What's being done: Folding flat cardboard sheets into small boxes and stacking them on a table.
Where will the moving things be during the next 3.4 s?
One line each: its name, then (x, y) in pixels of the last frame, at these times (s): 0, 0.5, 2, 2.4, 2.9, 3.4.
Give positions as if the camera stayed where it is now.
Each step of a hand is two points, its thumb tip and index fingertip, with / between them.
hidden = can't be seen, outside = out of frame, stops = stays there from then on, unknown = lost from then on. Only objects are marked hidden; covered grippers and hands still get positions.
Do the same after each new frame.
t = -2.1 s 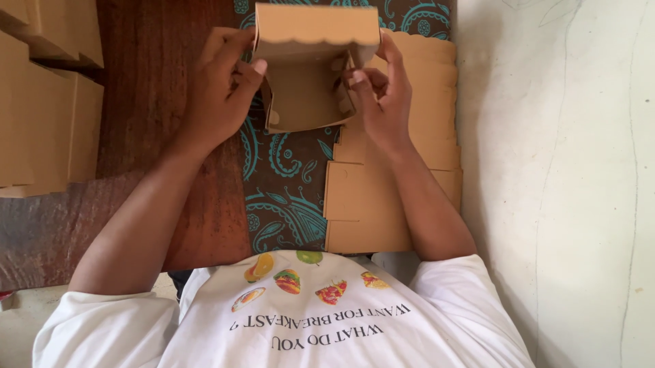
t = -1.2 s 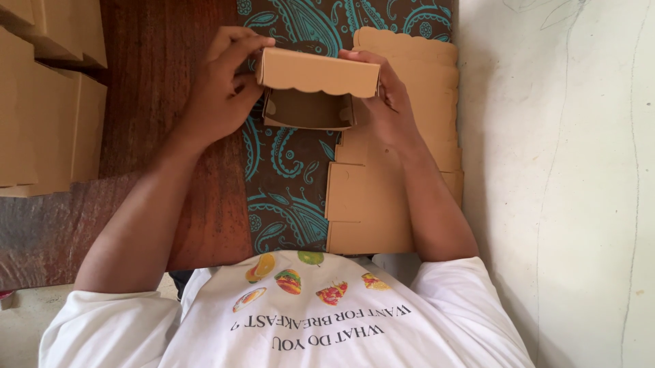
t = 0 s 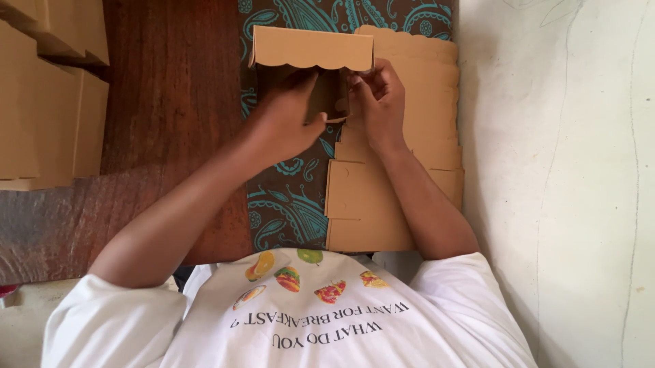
folded brown cardboard box: (307, 70) (309, 65) (298, 88) (291, 94) (296, 92) (288, 88)
left hand: (324, 114)/(318, 74) (336, 106)/(348, 81) (244, 92)/(256, 57) (254, 125)/(262, 76) (266, 141)/(267, 83) (287, 121)/(257, 50)
right hand: (356, 77)/(357, 71) (347, 84)/(350, 68) (361, 97)/(344, 59) (339, 133)/(321, 95) (334, 137)/(322, 106) (322, 105)/(334, 54)

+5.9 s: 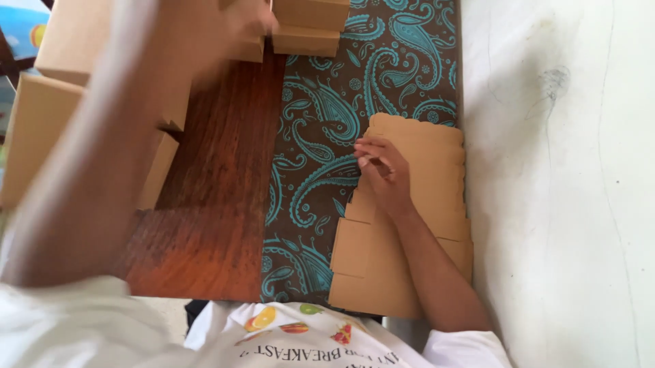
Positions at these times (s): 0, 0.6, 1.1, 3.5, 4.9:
folded brown cardboard box: hidden (225, 246) (220, 168) hidden hidden
right hand: (362, 159)/(357, 146) (373, 157)/(368, 145) (359, 159)/(355, 144) (360, 164)/(353, 134) (433, 138)/(434, 122)

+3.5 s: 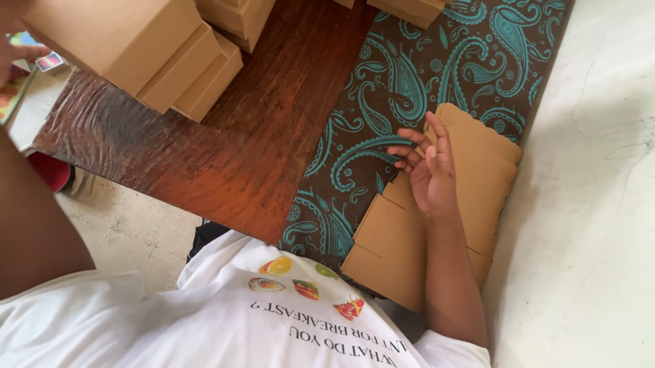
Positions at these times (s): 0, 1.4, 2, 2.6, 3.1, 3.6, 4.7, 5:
die-cut cardboard sheet with scalloped edge: (435, 210) (435, 210) (435, 210) (445, 213) (510, 206) (602, 196) (370, 175) (367, 175)
right hand: (434, 147)/(432, 114) (504, 148)/(513, 132) (459, 144)/(479, 132) (511, 157)/(496, 156) unknown

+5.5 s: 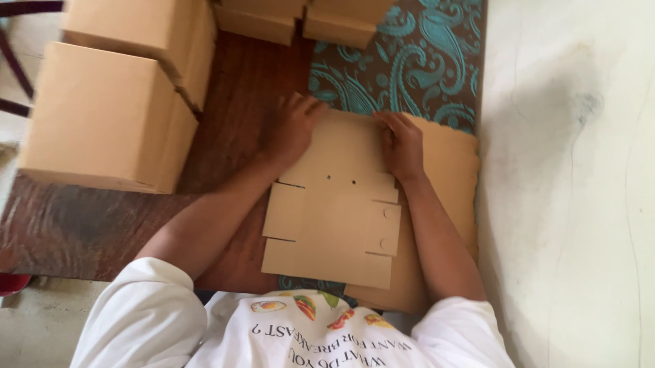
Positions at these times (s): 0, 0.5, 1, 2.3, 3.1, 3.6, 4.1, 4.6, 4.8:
die-cut cardboard sheet with scalloped edge: (336, 194) (337, 179) (335, 180) (334, 168) (330, 185) (330, 184) (333, 167) (335, 160) (337, 158)
left hand: (315, 114)/(328, 108) (307, 94)/(319, 95) (319, 125)/(323, 109) (351, 216)/(358, 172) (349, 212)/(347, 188) (350, 206)/(352, 176) (348, 167)/(358, 142) (332, 116)/(329, 72) (331, 113)/(319, 69)
right hand: (389, 125)/(375, 114) (390, 116)/(382, 111) (375, 135)/(365, 117) (374, 106)/(364, 105) (310, 174)/(309, 140) (356, 172)/(366, 144) (384, 117)/(378, 99) (391, 105)/(398, 80) (391, 109)/(402, 83)

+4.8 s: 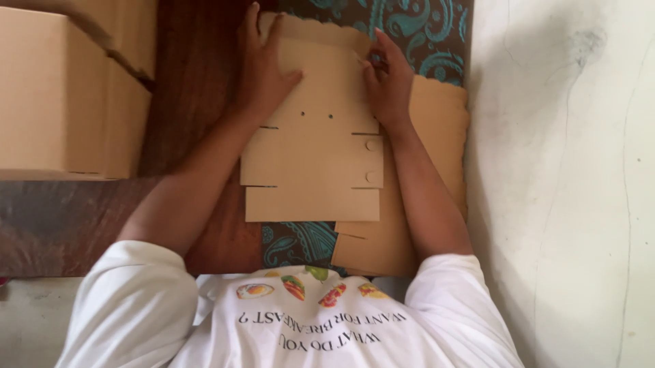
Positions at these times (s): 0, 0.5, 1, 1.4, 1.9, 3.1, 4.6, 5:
die-cut cardboard sheet with scalloped edge: (315, 123) (316, 121) (316, 121) (315, 121) (314, 132) (317, 132) (312, 142) (311, 143)
left hand: (304, 72)/(286, 18) (288, 65)/(291, 22) (275, 57)/(266, 15) (280, 58)/(296, 33) (293, 54)/(305, 39) (301, 75)/(299, 45) (300, 73)/(291, 76) (292, 67)/(298, 68)
right hand: (372, 62)/(382, 30) (340, 77)/(346, 43) (340, 76)/(344, 47) (341, 74)/(343, 48) (359, 68)/(351, 54) (344, 76)/(357, 47) (348, 77)/(345, 69) (348, 93)/(343, 77)

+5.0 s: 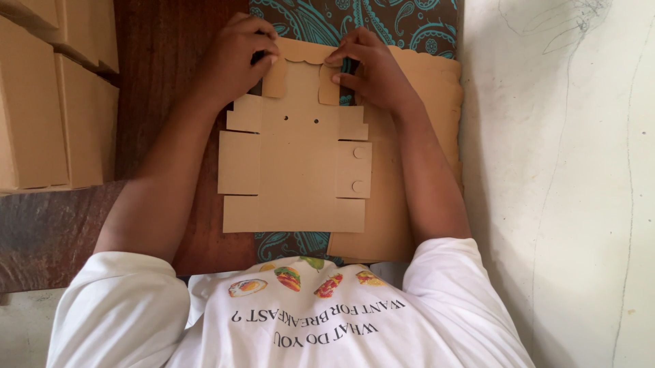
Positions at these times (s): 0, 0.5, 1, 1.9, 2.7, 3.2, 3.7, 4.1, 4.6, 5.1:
die-cut cardboard sheet with scalloped edge: (298, 133) (298, 134) (298, 136) (297, 137) (296, 136) (297, 127) (294, 150) (292, 154) (296, 161) (300, 143)
left hand: (271, 52)/(278, 53) (270, 76)/(274, 58) (222, 84)/(271, 56) (304, 126)/(300, 74) (338, 175)/(333, 125) (334, 170)/(335, 121) (332, 165)/(328, 120) (310, 227)/(308, 200) (285, 138)/(282, 123) (299, 133)/(284, 110)
right hand: (333, 77)/(326, 60) (338, 89)/(334, 64) (370, 118)/(335, 65) (326, 123)/(312, 62) (315, 62)/(311, 50) (328, 42)/(313, 25) (319, 96)/(311, 89) (307, 132)/(296, 123) (324, 108)/(295, 83) (322, 69)/(320, 72)

